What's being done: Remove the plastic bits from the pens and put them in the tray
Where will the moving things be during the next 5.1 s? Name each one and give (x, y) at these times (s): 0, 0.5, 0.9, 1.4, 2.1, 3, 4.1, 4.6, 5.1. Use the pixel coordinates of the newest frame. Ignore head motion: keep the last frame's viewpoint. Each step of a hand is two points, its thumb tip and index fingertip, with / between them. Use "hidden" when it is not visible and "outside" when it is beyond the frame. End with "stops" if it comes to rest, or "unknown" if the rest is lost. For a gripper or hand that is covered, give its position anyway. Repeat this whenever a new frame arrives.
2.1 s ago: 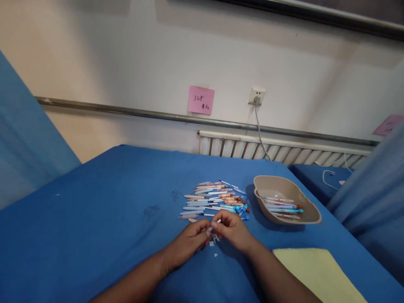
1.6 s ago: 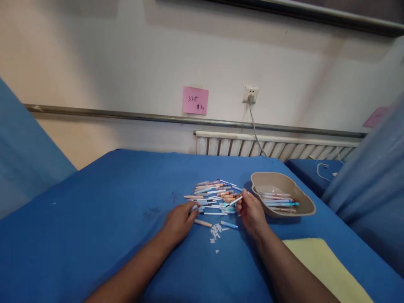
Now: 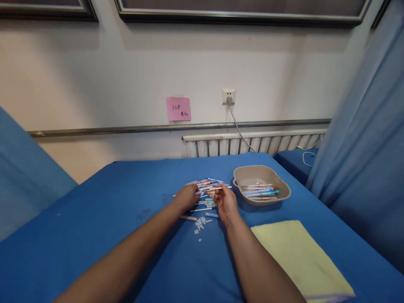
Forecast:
white pen refill: (220, 188) (208, 199) (208, 201) (206, 201) (208, 201) (209, 201) (208, 200) (207, 200) (202, 203)
lavender-grey pen barrel: hidden (172, 211) (175, 212) (175, 212) (175, 212) (176, 212) (179, 218) (183, 222) (183, 223)
left hand: (201, 196)/(199, 196) (187, 207)/(187, 210) (188, 210)/(188, 211) (188, 209)/(188, 212) (187, 209)/(187, 212) (188, 209)/(188, 213) (182, 203)/(192, 211) (190, 211)/(192, 219) (190, 211)/(192, 221)
right hand: (223, 182)/(218, 187) (202, 198)/(203, 201) (203, 200)/(203, 203) (201, 201)/(203, 207) (204, 200)/(203, 203) (203, 200)/(204, 203) (199, 202)/(201, 205) (199, 201)/(199, 206) (195, 206)/(196, 209)

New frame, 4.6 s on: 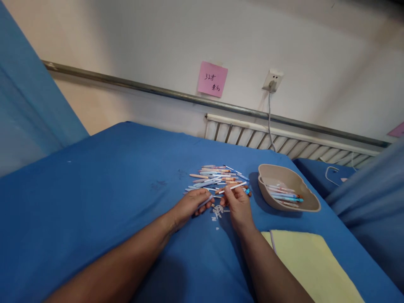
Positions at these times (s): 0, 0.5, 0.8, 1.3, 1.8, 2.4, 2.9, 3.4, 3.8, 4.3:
white pen refill: (234, 187) (229, 189) (226, 190) (220, 199) (216, 194) (213, 188) (219, 193) (221, 196) hidden hidden
lavender-grey pen barrel: (204, 203) (205, 204) (205, 211) (205, 215) (202, 210) (205, 208) (209, 201) (211, 202) (209, 207) (209, 207)
blue pen upper section: hidden hidden hidden hidden (232, 206) (230, 202) (242, 189) (237, 189) (228, 195) (226, 196)
left hand: (214, 193)/(213, 202) (216, 194)/(213, 204) (217, 196)/(216, 208) (219, 199)/(220, 207) (217, 197)/(215, 200) (213, 194)/(213, 194) (217, 198)/(215, 199) (219, 203)/(216, 204) (219, 199)/(218, 203) (218, 195)/(217, 204)
right hand: (227, 187)/(223, 191) (222, 190)/(219, 193) (217, 193)/(217, 197) (227, 187)/(225, 193) (239, 182)/(233, 186) (234, 206)/(232, 203) (238, 185)/(238, 187) (230, 189)/(231, 191) (223, 195)/(222, 197) (219, 198)/(220, 199)

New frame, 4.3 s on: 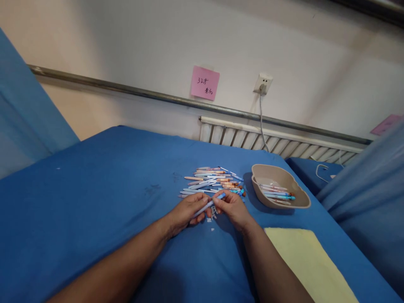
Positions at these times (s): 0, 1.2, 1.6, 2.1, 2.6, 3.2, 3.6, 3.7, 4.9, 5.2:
lavender-grey pen barrel: (203, 209) (205, 196) (205, 197) (207, 197) (209, 194) (208, 203) (207, 206) (207, 206) (194, 200) (192, 205)
blue pen upper section: (220, 198) (221, 198) (220, 198) (221, 198) (224, 192) (219, 196) (217, 200) (217, 200) (205, 186) (203, 189)
left hand: (211, 197)/(211, 206) (204, 190)/(202, 189) (205, 191)/(203, 195) (207, 194)/(201, 198) (206, 198)/(201, 194) (212, 199)/(211, 203) (211, 203)/(209, 207) (211, 202)/(209, 207) (203, 187)/(206, 196) (204, 189)/(206, 197)
right hand: (213, 199)/(214, 200) (215, 198)/(214, 198) (214, 199)/(213, 198) (215, 198)/(213, 197) (216, 195)/(218, 191) (210, 202)/(214, 202) (208, 206)/(212, 206) (207, 207)/(211, 206) (241, 191)/(239, 190) (242, 194)/(242, 192)

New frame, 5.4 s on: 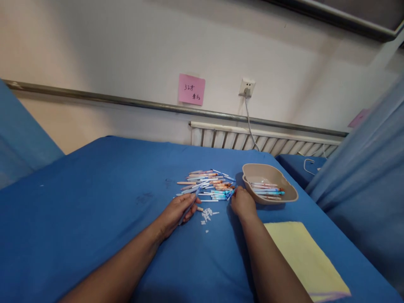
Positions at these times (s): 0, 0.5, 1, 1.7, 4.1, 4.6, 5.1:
lavender-grey pen barrel: (187, 210) (192, 205) (194, 207) (199, 207) (271, 175) (269, 179) (263, 185)
blue pen upper section: (196, 195) (200, 196) (201, 199) (207, 200) (279, 174) (276, 179) (280, 181)
small orange pen end piece: hidden (230, 195) (220, 191) (212, 195) (284, 174) (279, 179) (287, 181)
left hand: (197, 194)/(200, 203) (200, 198)/(202, 206) (202, 200)/(204, 208) (205, 204)/(205, 212) (268, 177)/(266, 176) (266, 180)/(263, 178) (251, 168)/(251, 167)
right hand: (235, 195)/(235, 194) (230, 196)/(229, 194) (223, 187)/(218, 190) (215, 193)/(212, 197) unknown

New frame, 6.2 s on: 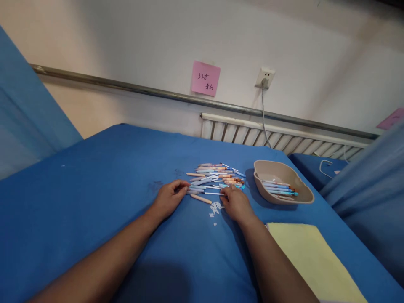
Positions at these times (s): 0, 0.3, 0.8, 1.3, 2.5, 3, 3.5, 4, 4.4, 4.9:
white pen refill: (214, 194) (213, 196) (214, 198) (214, 199) (210, 199) (209, 198) (210, 200) (211, 199) (214, 196) (219, 185)
peach pen barrel: (201, 199) (201, 199) (201, 199) (201, 199) (201, 199) (201, 199) (201, 199) (201, 203) (200, 202) (195, 189)
left hand: (189, 189)/(190, 187) (186, 185)/(186, 183) (185, 184)/(185, 183) (186, 187)/(187, 186) (202, 191)/(210, 188) (190, 178)/(194, 173) (197, 201)/(203, 199) (197, 204)/(200, 202) (198, 202)/(199, 202) (197, 190)/(198, 192)
right hand: (223, 197)/(221, 194) (223, 199)/(222, 199) (226, 200)/(219, 199) (226, 201)/(221, 201) (216, 202)/(215, 200) (221, 201)/(219, 200) (221, 205)/(219, 204) (222, 205)/(219, 204) (225, 201)/(220, 200) (230, 181)/(228, 187)

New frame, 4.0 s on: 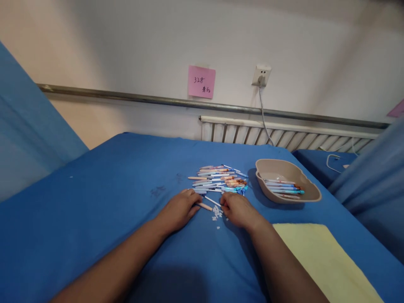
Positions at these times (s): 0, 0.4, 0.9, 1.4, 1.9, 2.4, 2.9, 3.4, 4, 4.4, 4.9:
white pen refill: (214, 202) (217, 198) (221, 188) (221, 188) (217, 197) (219, 194) (210, 184) (206, 182) (204, 180) (213, 190) hidden
peach pen barrel: (204, 206) (203, 206) (197, 193) (198, 193) (202, 199) (209, 205) (204, 198) (198, 199) (198, 198) (204, 198) (206, 201)
light turquoise pen upper section: hidden hidden hidden hidden hidden hidden (229, 192) (229, 192) (227, 196) (227, 188) (219, 196)
left hand: (200, 207)/(203, 205) (201, 205)/(202, 205) (198, 193)/(201, 196) (199, 194)/(201, 195) (203, 202)/(206, 198) (211, 213)/(214, 213) (208, 203)/(208, 200) (205, 195)/(205, 198) (203, 194)/(205, 196) (206, 200)/(207, 199) (206, 203)/(208, 203)
right hand: (225, 207)/(222, 206) (228, 203)/(223, 202) (232, 183)/(230, 189) (231, 184)/(230, 189) (217, 194)/(213, 197) (214, 194)/(214, 196) (246, 191)/(250, 194) (240, 191)/(239, 191) (232, 198)/(232, 197) (232, 184)/(232, 187) (223, 192)/(224, 193)

